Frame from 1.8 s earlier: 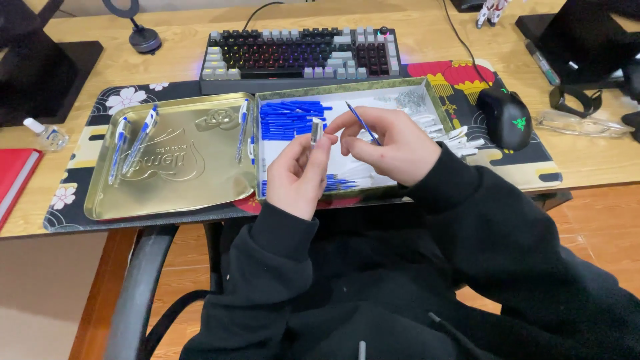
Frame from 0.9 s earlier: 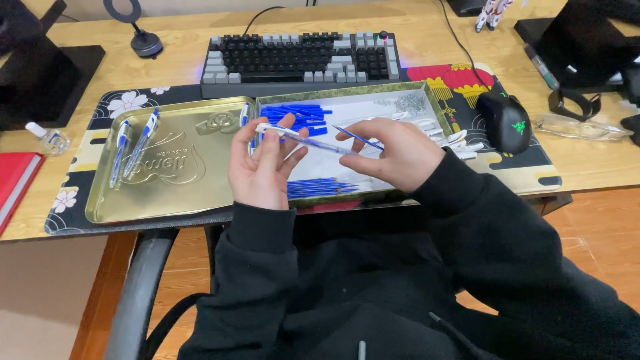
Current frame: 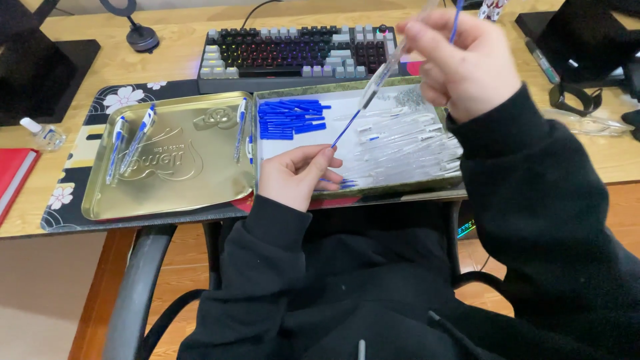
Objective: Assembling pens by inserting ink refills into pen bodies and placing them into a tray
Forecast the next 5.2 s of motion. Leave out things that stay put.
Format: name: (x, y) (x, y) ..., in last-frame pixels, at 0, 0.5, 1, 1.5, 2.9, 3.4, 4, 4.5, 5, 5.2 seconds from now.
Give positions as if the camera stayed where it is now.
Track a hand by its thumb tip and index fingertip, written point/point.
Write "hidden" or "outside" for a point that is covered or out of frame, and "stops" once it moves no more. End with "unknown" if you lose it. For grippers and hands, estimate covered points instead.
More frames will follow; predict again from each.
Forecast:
thin blue ink refill: (457, 20) (425, 51) (413, 69) (439, 67) (448, 70) (437, 119) (438, 123) (424, 127) stops
clear pen barrel with white clip: (392, 62) (414, 82) (413, 95) (439, 68) (451, 63) hidden hidden hidden hidden hidden
thin blue ink refill: (352, 120) (357, 124) (342, 117) (327, 159) hidden hidden hidden hidden hidden hidden
left hand: (331, 150)/(337, 151) (314, 145)/(320, 144) (300, 138)/(305, 137) (299, 155)/(299, 159) (331, 196)/(311, 186) (320, 190)/(304, 173) (308, 174)/(297, 159) (209, 159)/(185, 146) (174, 167)/(142, 157) (167, 169)/(131, 160)
right hand: (409, 31)/(398, 36) (398, 58)/(382, 73) (380, 88)/(379, 102) (416, 89)/(422, 94) (447, 79)/(457, 83) (425, 141)/(426, 134) (430, 148)/(430, 139) (411, 135)/(407, 132) (405, 136)/(404, 140) (404, 137)/(402, 140)

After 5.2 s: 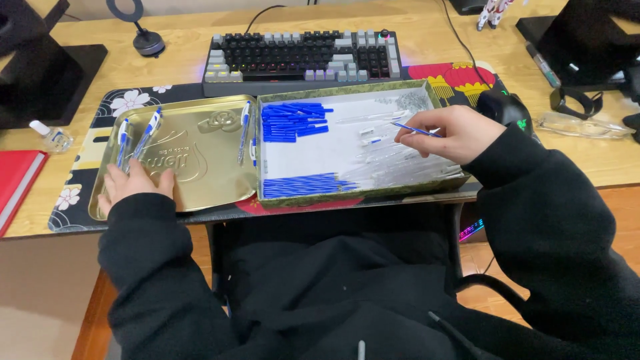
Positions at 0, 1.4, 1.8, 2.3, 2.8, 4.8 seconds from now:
thin blue ink refill: (418, 131) (412, 136) (409, 136) (411, 110) (396, 124) hidden
blue and white click pen: (122, 150) (235, 137) (214, 146) (260, 100) (362, 153) hidden
blue and white click pen: (144, 140) (244, 134) (239, 136) stops
blue pen plunger: hidden (234, 108) (231, 117) (283, 61) hidden hidden
left hand: (170, 171)/(135, 163) (245, 159)/(238, 159) (208, 165)/(206, 165) (241, 137)/(244, 113) (350, 169)/(355, 149) outside
right hand: (403, 140)/(401, 143) (401, 142)/(395, 143) (398, 143)/(392, 145) (390, 111)/(380, 116) (362, 120)/(357, 127) unknown

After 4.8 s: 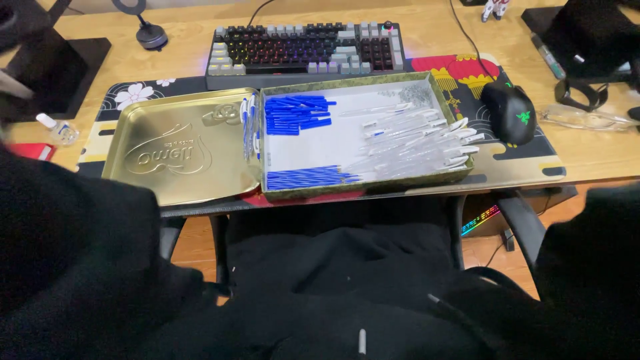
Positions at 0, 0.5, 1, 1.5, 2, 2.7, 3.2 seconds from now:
thin blue ink refill: hidden (416, 151) (401, 145) (433, 89) (420, 97) (327, 79) (306, 86)
blue and white click pen: hidden (351, 153) (346, 136) (356, 151) (363, 164) (373, 189) (371, 196)
blue pen plunger: hidden hidden hidden (332, 116) (376, 114) hidden hidden
left hand: outside/(9, 49) (329, 121)/(339, 106) (325, 122)/(325, 116) (364, 143)/(354, 129) (378, 161)/(365, 149) (384, 164)/(391, 161) (389, 179)/(394, 171)

